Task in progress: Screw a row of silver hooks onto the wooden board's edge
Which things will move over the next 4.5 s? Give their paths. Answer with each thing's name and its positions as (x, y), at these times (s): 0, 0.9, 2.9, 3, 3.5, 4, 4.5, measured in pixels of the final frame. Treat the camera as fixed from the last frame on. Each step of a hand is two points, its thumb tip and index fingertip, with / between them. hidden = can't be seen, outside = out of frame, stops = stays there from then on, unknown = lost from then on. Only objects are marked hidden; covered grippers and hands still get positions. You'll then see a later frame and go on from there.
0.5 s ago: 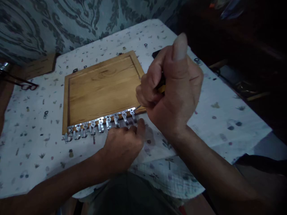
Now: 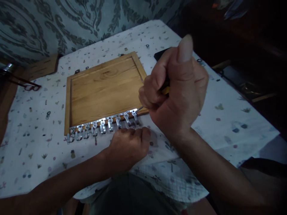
yellow and black screwdriver: (165, 90) (169, 83) (169, 83) (168, 84) (166, 86) (165, 87) (164, 86)
left hand: (141, 136)/(144, 134) (136, 107)/(136, 116) (140, 108)/(131, 112) (139, 109)/(133, 113) (135, 126)/(124, 111) (132, 125)/(125, 115) (130, 128)/(123, 112)

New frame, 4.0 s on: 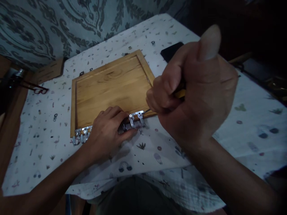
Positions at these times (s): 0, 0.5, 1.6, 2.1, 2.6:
yellow and black screwdriver: (179, 93) (178, 92) hidden (170, 84) (166, 83)

